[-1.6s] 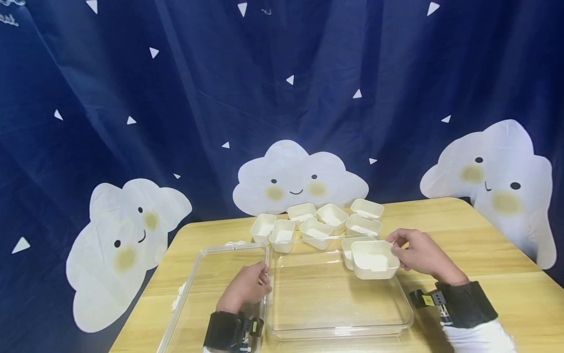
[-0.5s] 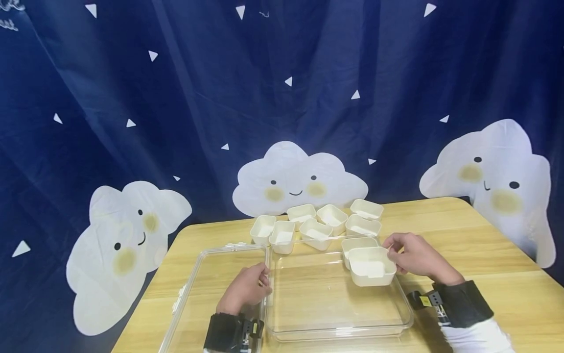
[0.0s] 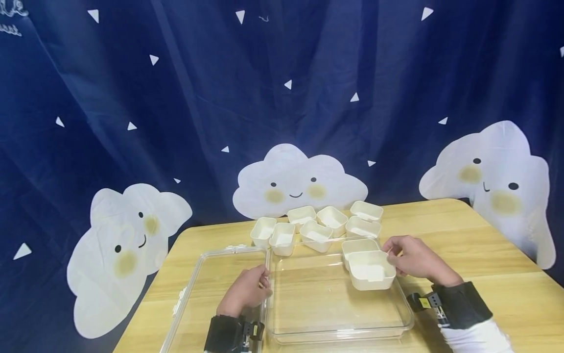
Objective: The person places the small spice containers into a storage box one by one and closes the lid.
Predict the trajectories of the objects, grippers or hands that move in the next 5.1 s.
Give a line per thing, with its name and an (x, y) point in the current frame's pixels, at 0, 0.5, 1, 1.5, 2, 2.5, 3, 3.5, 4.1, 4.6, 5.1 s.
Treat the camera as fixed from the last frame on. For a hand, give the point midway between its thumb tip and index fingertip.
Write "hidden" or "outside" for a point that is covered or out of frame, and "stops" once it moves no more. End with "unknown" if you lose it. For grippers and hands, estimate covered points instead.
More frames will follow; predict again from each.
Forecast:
right hand: (385, 258) (387, 260) (386, 262) (387, 264) (387, 266) stops

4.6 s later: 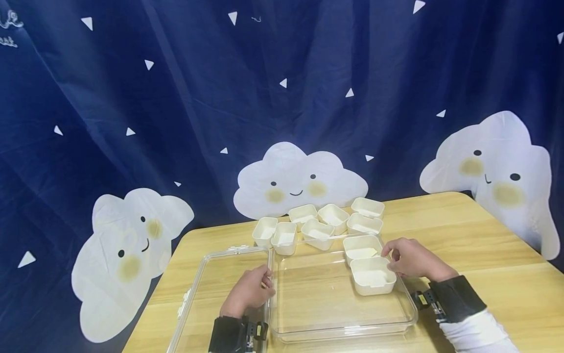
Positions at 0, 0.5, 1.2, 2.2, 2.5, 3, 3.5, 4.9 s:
right hand: (386, 264) (387, 265) (388, 266) (387, 266) (388, 264) (387, 255) (389, 235) (380, 222)

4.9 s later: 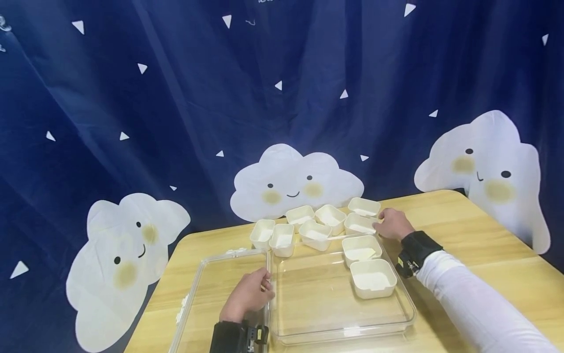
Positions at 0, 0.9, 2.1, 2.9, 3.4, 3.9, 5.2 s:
small cream spice container: (361, 226) (361, 226) (387, 232) (393, 244) (394, 245) (396, 246) (397, 240)
right hand: (377, 222) (377, 224) (398, 225) (391, 229) (397, 230) (403, 232) (412, 232)

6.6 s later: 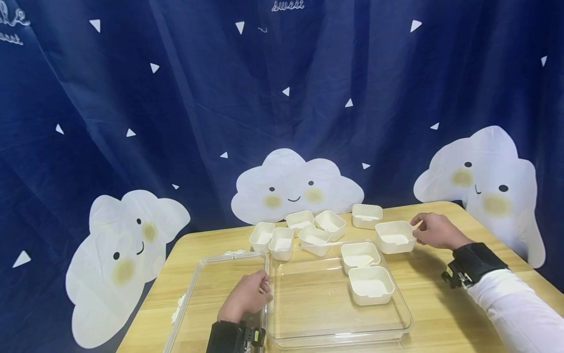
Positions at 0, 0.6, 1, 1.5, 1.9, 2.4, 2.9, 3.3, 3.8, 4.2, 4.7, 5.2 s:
small cream spice container: (395, 236) (395, 236) (394, 235) (393, 236) (391, 239) (390, 242) (389, 246) (387, 248) (387, 251) (386, 255) (382, 263) (379, 271)
right hand: (414, 231) (415, 230) (413, 228) (413, 230) (411, 231) (410, 234) (408, 238) (407, 241) (406, 243) (406, 247) (401, 254) (397, 263)

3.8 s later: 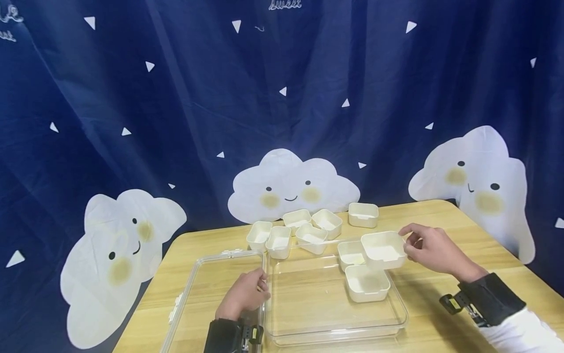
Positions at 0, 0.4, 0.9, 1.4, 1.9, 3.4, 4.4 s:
small cream spice container: (383, 249) (383, 253) (379, 261) (376, 270) (375, 276) (377, 297) (372, 301)
right hand: (402, 242) (403, 246) (398, 252) (394, 261) (396, 268) (399, 293) (394, 299)

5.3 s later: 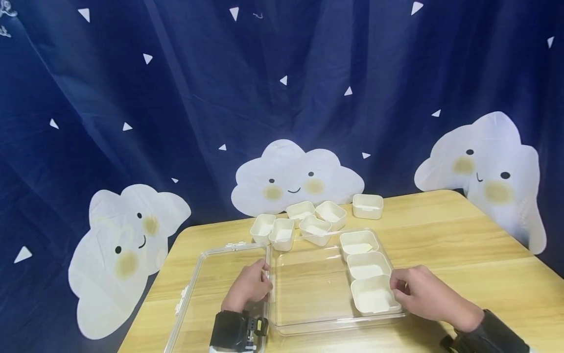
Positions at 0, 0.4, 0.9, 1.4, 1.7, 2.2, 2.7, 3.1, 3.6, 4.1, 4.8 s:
right hand: (396, 294) (396, 294) (399, 294) (402, 294) (402, 295) (402, 295) (401, 294) (399, 295) (390, 268) (388, 254) (389, 259)

